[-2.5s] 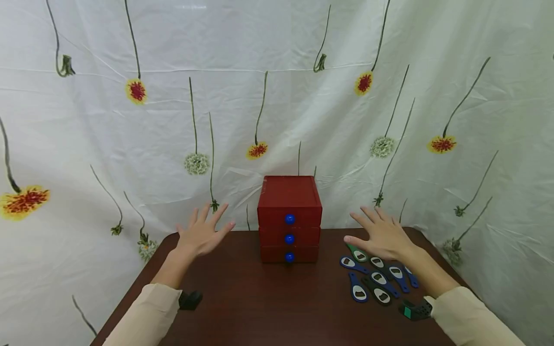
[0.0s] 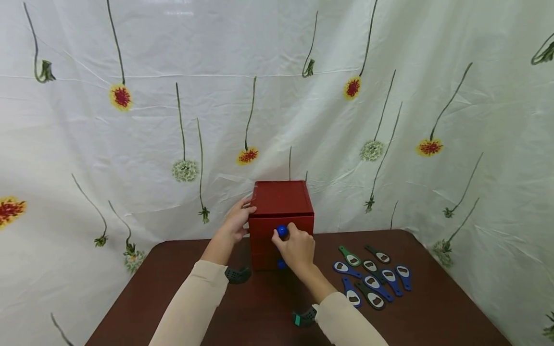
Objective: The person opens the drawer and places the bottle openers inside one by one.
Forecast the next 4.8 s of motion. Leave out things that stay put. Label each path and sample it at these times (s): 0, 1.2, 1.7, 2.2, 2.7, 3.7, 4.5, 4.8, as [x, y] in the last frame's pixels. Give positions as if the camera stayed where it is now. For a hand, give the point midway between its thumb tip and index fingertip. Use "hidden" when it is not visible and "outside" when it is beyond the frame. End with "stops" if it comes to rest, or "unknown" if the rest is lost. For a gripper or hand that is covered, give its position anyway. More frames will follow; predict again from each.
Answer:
red drawer with blue knob: [282, 224] [282, 229] [282, 230] [281, 232] [282, 233] [281, 237] [282, 240] [281, 242]
right hand: [270, 235] [268, 241] [269, 244] [268, 246] [269, 248] [269, 256] [269, 262] [269, 264]

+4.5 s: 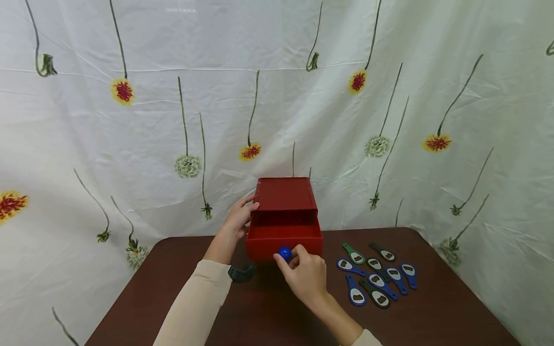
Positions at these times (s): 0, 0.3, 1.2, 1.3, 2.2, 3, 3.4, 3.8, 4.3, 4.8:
blue bottle opener: [356, 291] [356, 291] [356, 291] [356, 291] [356, 291] [356, 291] [355, 287] [355, 288] [360, 276] [357, 255]
right hand: [271, 259] [271, 261] [272, 268] [274, 268] [318, 272] [335, 286] [341, 295] [345, 294] [345, 278] [345, 259]

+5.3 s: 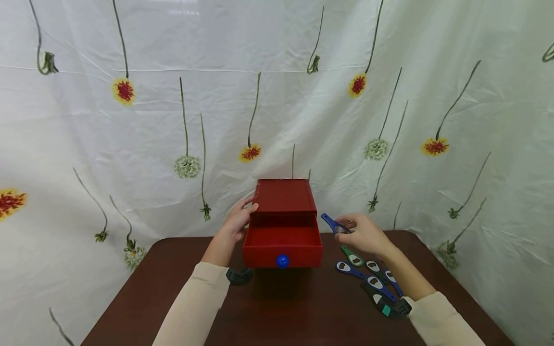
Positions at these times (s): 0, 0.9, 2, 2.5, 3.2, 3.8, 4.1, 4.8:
blue bottle opener: [336, 226] [276, 227] stops
right hand: [324, 229] [266, 227] [277, 220] [296, 221] [324, 238] [341, 264] [347, 276] [351, 285]

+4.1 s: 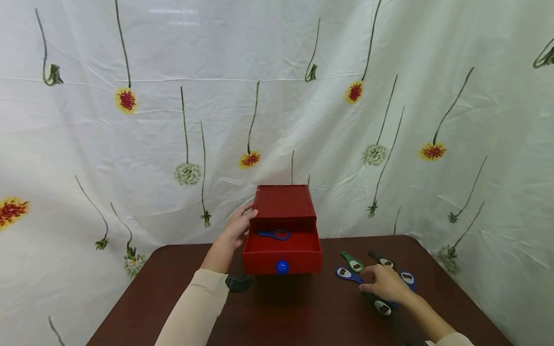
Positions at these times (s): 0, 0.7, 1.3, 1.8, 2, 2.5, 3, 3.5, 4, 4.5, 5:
dark green bottle opener: [379, 304] [374, 297] [372, 293] [365, 280] [361, 272] [348, 246] [320, 220] [281, 219] [266, 223] [268, 246] [268, 246]
right hand: [347, 282] [352, 291] [350, 290] [343, 282] [340, 276] [328, 247] [301, 221] [263, 220] [250, 224] [256, 219] [275, 219]

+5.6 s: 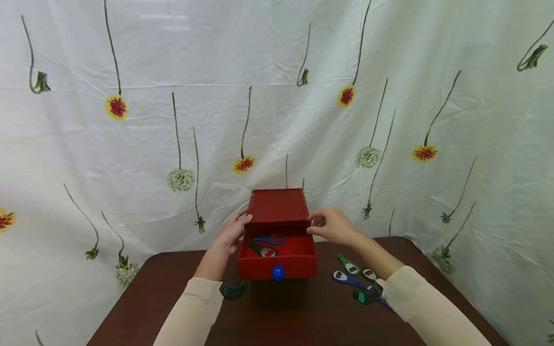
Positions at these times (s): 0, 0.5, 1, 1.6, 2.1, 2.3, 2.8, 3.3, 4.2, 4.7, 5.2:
blue bottle opener: [383, 302] [383, 302] [383, 302] [383, 302] [383, 302] [375, 295] [373, 294] [373, 291] [359, 262] [338, 233] [320, 225]
right hand: [296, 226] [320, 241] [338, 259] [357, 285] [358, 295] [358, 294] [358, 293] [360, 292] [342, 261] [322, 232] [304, 223]

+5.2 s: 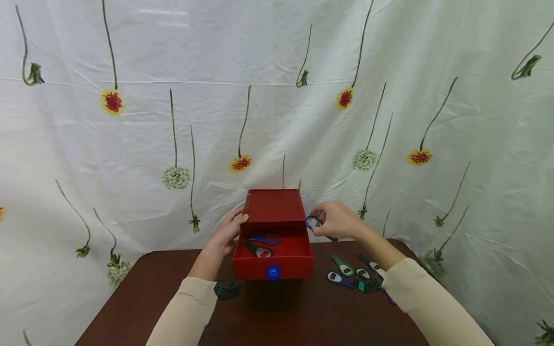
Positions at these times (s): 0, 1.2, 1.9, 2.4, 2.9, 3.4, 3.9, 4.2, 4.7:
red drawer with blue knob: [274, 255] [274, 255] [274, 255] [274, 255] [274, 255] [275, 249] [275, 246] stops
blue bottle opener: [318, 226] [291, 242] [291, 242] [291, 242] [291, 242] [291, 242] [291, 242] [291, 242] hidden
right hand: [301, 223] [273, 225] [266, 244] [266, 275] [262, 279] [263, 271] [263, 264] [264, 261] [264, 258]

